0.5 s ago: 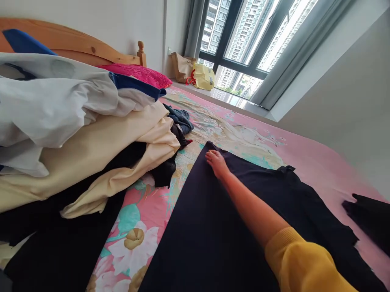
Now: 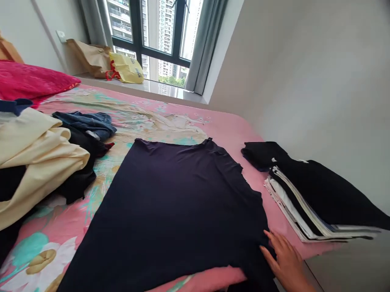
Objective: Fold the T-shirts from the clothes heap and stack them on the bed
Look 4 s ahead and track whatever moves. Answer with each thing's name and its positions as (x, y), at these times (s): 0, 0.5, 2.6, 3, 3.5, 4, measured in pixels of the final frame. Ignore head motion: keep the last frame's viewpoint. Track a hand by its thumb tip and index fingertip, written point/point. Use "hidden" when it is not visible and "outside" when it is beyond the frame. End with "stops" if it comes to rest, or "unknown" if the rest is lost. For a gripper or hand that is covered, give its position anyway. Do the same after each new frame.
navy T-shirt: (180, 207) (184, 204) (177, 199) stops
right hand: (260, 243)/(262, 229) (281, 265)/(282, 266) (260, 191)/(261, 193) (265, 195)/(264, 196) (259, 176)/(256, 176) (244, 163)/(244, 167)

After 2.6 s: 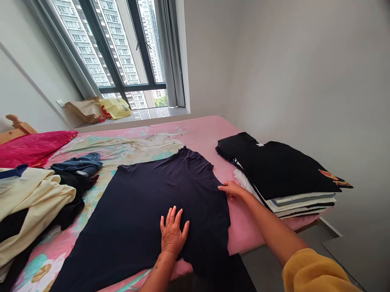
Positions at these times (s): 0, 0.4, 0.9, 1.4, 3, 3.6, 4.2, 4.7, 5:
navy T-shirt: (155, 211) (156, 212) (160, 210) (163, 211) (161, 205) (160, 211) (158, 210) (164, 210) (170, 210)
right hand: (218, 187)/(222, 188) (226, 188)/(227, 190) (221, 172)/(221, 173) (212, 163)/(215, 166) (202, 154)/(203, 153) (211, 179)/(215, 172) (220, 214)/(219, 201) (210, 229)/(210, 213) (224, 245)/(223, 233)

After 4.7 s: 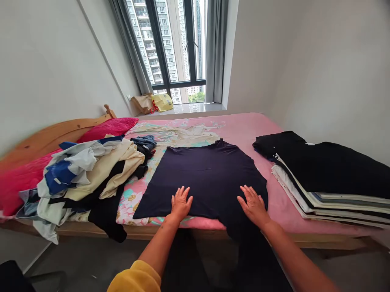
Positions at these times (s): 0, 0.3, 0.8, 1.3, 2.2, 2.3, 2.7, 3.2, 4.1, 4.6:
navy T-shirt: (204, 180) (207, 182) (208, 180) (204, 180) (199, 178) (199, 178) (201, 180) (208, 182) (205, 182) (204, 196)
left hand: (189, 200)/(189, 191) (161, 230)/(166, 226) (158, 209)/(156, 199) (141, 207)/(137, 210) (155, 218)/(153, 204) unknown
right hand: (243, 200)/(244, 190) (254, 216)/(254, 210) (232, 206)/(234, 195) (234, 205)/(236, 194) (266, 235)/(264, 223) (269, 236)/(268, 230) (258, 231)/(254, 229) (244, 232)/(241, 232) (247, 222)/(244, 221) (269, 266)/(263, 258)

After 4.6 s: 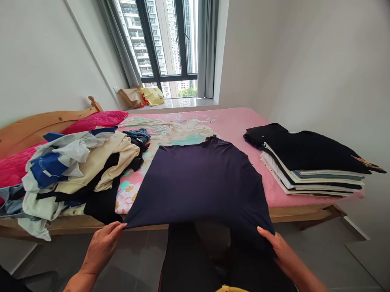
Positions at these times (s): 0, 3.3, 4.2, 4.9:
navy T-shirt: (201, 182) (196, 170) (199, 168) (199, 168)
right hand: (260, 232)/(255, 227) (266, 192)/(264, 187) (257, 176)/(259, 180) (273, 193)/(269, 190)

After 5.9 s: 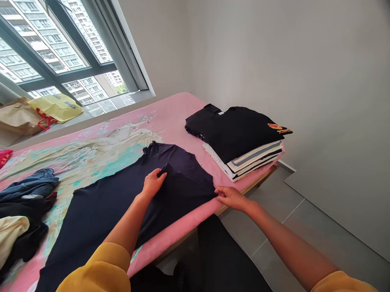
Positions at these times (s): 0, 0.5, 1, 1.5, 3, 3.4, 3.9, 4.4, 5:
navy T-shirt: (131, 201) (132, 207) (138, 206) (140, 212) (129, 211) (126, 211) (129, 208) (127, 204) (127, 205)
left hand: (167, 173)/(166, 174) (161, 188)/(159, 184) (122, 250)/(121, 236) outside (93, 271)/(92, 257) (154, 232)/(156, 218) (159, 197)/(156, 193) unknown
right hand: (219, 198)/(214, 195) (215, 195)/(216, 198) (214, 198)/(217, 201) (214, 203)/(216, 200) (174, 218)/(168, 211) (183, 208)/(179, 205) (171, 175)/(172, 171) (175, 175)/(175, 174) (180, 165)/(180, 164)

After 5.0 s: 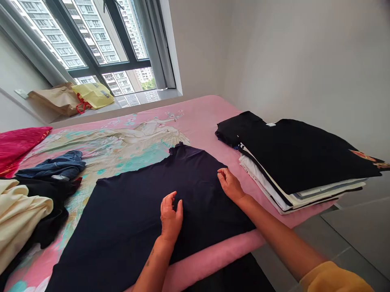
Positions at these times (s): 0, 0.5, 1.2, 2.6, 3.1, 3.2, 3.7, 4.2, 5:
navy T-shirt: (155, 211) (157, 213) (166, 200) (171, 201) (171, 203) (171, 204) (163, 201) (164, 201) (162, 206)
left hand: (182, 201)/(179, 193) (181, 217)/(181, 207) (202, 179)/(204, 178) (231, 195)/(235, 195) (224, 204)/(231, 203) (222, 210)/(230, 210) (206, 183)/(202, 173) (204, 174)/(201, 174) (202, 179)/(193, 182)
right hand: (218, 175)/(216, 173) (247, 214)/(250, 214) (253, 219)/(253, 219) (262, 221)/(260, 224) (262, 224)/(254, 220) (247, 227)/(239, 225) (231, 217)/(221, 208) (228, 216)/(220, 199) (227, 217)/(219, 199)

